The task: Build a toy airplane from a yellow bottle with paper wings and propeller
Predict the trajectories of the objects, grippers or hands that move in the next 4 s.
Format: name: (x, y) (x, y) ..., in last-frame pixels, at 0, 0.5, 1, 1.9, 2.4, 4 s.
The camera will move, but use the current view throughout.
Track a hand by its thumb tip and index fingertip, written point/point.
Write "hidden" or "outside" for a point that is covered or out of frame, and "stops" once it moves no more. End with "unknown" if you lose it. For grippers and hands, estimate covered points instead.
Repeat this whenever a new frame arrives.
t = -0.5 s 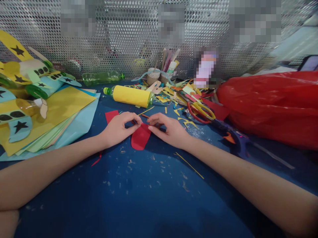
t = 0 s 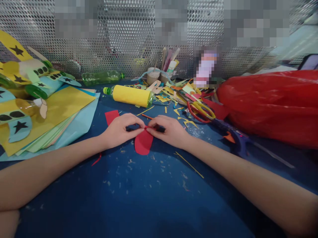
red rounded paper piece with orange stick: (144, 141) (142, 136) (125, 116) (116, 124) (115, 124) hidden
left hand: (142, 128)/(143, 129) (137, 121)/(139, 122) (121, 104)/(124, 102) (120, 115)/(115, 116) (116, 115)/(117, 115) unknown
right hand: (148, 129)/(149, 130) (150, 124)/(149, 125) (154, 118)/(150, 117) stops

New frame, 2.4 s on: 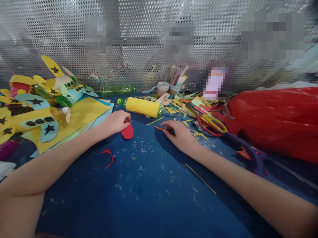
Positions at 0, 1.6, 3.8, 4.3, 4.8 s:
red rounded paper piece with orange stick: (127, 132) hidden (118, 122) stops
blue hot glue gun: (250, 153) (250, 153) hidden (169, 116) (166, 129)

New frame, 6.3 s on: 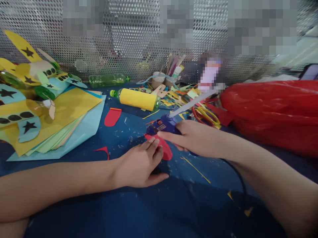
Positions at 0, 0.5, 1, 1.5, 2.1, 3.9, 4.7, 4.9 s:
short orange stick: (151, 122) (151, 122) (151, 122) (151, 122) (151, 122) (151, 122) (159, 122) (158, 122)
blue hot glue gun: (164, 126) (171, 121) (171, 122) (164, 127) (171, 121) hidden (243, 141) (243, 141)
left hand: (169, 177)/(161, 149) (168, 176)/(161, 149) (168, 175)/(161, 149) (168, 176)/(161, 150) (168, 176)/(161, 149) (166, 171)/(164, 153) (168, 172)/(166, 154) (168, 172)/(166, 154)
right hand: (156, 131)/(181, 144) (161, 128)/(191, 143) (162, 128)/(190, 143) (155, 132)/(179, 143) (161, 128)/(190, 143) unknown

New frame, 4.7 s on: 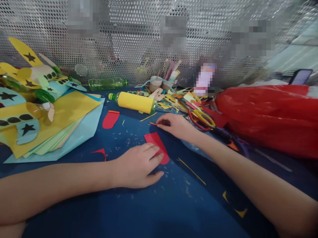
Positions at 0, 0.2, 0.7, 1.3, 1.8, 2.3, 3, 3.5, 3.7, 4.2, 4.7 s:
red rounded paper piece: (158, 146) (159, 147) (158, 146) (159, 147) (159, 147) (159, 147) (159, 147) (157, 149) (157, 150) (151, 147) (147, 146)
short orange stick: (154, 124) (153, 124) (149, 129) (148, 135) (149, 135) (150, 136) (151, 135) (152, 136) (152, 136) (149, 134) (149, 133)
left hand: (164, 173)/(162, 156) (164, 173)/(162, 156) (164, 171)/(162, 156) (164, 172)/(160, 157) (164, 171)/(161, 158) (164, 172)/(161, 157) (163, 166)/(163, 155) (146, 135)/(146, 136) (146, 136)/(147, 138) (146, 138)/(146, 131) (143, 132)/(145, 133)
right hand: (159, 125)/(157, 126) (156, 126)/(156, 126) (154, 131)/(153, 130) (153, 134)/(154, 135) (153, 135)/(154, 136) (153, 135)/(152, 136) (157, 133)/(156, 133) (156, 134)/(153, 131) (155, 135)/(153, 133) (155, 134)/(154, 133) (152, 134)/(149, 132)

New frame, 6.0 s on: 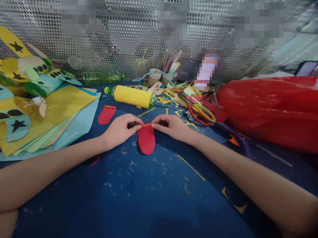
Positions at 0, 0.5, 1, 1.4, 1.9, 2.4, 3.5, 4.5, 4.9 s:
right hand: (151, 126)/(151, 127) (151, 127)/(149, 125) (152, 126)/(151, 125) (149, 123)/(147, 128) (150, 126)/(145, 125) (150, 124)/(146, 123) (147, 128)/(147, 129) (149, 125)/(146, 124) (149, 125)/(147, 126)

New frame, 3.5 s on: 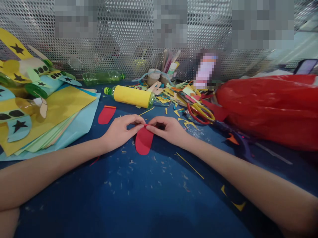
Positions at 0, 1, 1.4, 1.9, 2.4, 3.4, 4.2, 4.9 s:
right hand: (146, 127)/(147, 129) (148, 124)/(145, 123) (148, 125)/(147, 125) (149, 125)/(144, 125) (149, 125)/(146, 126) (150, 122)/(146, 123) (149, 127)/(147, 127) (147, 130)/(147, 130)

